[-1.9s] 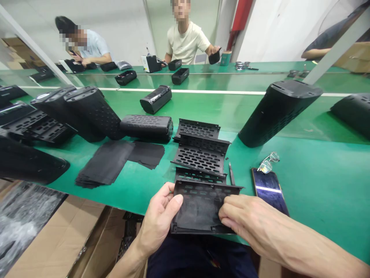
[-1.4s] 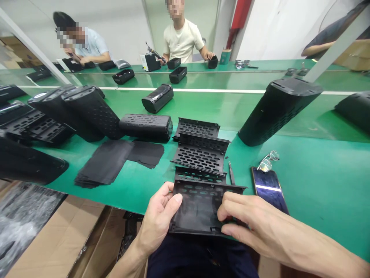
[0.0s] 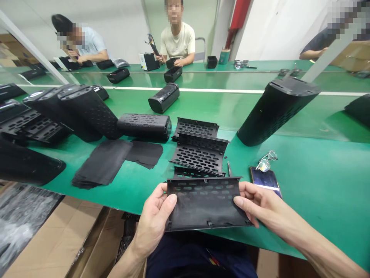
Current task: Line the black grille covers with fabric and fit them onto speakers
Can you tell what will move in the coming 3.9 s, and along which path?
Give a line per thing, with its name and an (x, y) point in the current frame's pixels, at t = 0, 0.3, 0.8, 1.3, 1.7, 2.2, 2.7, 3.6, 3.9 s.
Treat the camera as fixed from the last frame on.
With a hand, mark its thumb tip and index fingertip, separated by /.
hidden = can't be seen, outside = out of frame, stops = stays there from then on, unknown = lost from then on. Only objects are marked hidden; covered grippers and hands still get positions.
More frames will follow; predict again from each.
fabric-lined black grille cover: (205, 204) (206, 204) (203, 201) (205, 199) (205, 199) (205, 198) (205, 198) (208, 196) (209, 198)
left hand: (176, 194)/(175, 193) (177, 196)/(175, 192) (176, 194)/(174, 191) (175, 192)/(176, 189) (175, 194)/(176, 190) (176, 191)/(176, 189) (177, 198)/(180, 190) (176, 197)/(179, 177) (177, 198)/(179, 175)
right hand: (231, 200)/(236, 202) (231, 197)/(236, 200) (227, 202)/(232, 197) (232, 187)/(231, 199) (230, 184)/(233, 199) (228, 181)/(234, 198) (231, 182)/(236, 199) (237, 182)/(236, 192) (240, 183)/(240, 193)

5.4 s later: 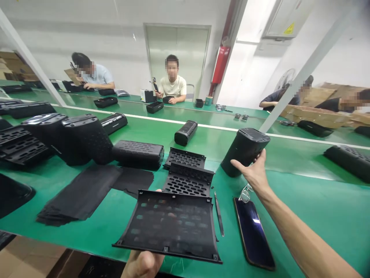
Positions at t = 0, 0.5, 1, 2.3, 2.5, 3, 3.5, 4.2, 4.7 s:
fabric-lined black grille cover: hidden (180, 221) (158, 249) (170, 228) (175, 216) hidden hidden hidden hidden
black speaker: hidden (244, 161) (173, 229) (166, 197) (172, 189) (196, 193) (180, 163) (198, 188) (207, 191)

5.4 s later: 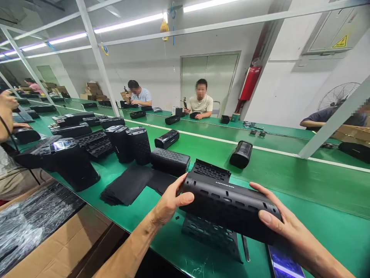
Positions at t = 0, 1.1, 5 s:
black speaker: (230, 205) (233, 208) (268, 174)
left hand: (194, 194)/(198, 173) (201, 211)/(196, 175) (192, 188)/(189, 190)
right hand: (261, 207)/(252, 186) (261, 207)/(253, 193) (236, 189)/(234, 188)

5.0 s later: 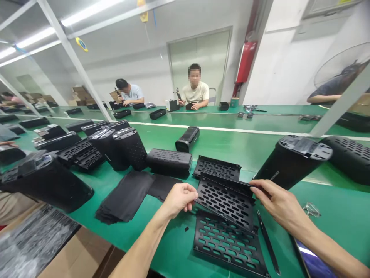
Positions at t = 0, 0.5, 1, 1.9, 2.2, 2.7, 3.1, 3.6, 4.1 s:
black slotted grille cover: (228, 242) (228, 242) (228, 242) (225, 271) outside outside outside outside outside
black fabric sheet: (164, 187) (169, 191) (193, 228) (228, 271) outside outside outside outside outside
left hand: (199, 195)/(195, 196) (174, 188)/(172, 192) (196, 224)/(193, 238) (201, 234)/(193, 242) (197, 242)/(190, 245) (205, 250)/(203, 247) (207, 253)/(207, 247) (204, 254)/(205, 243) (203, 254)/(205, 237)

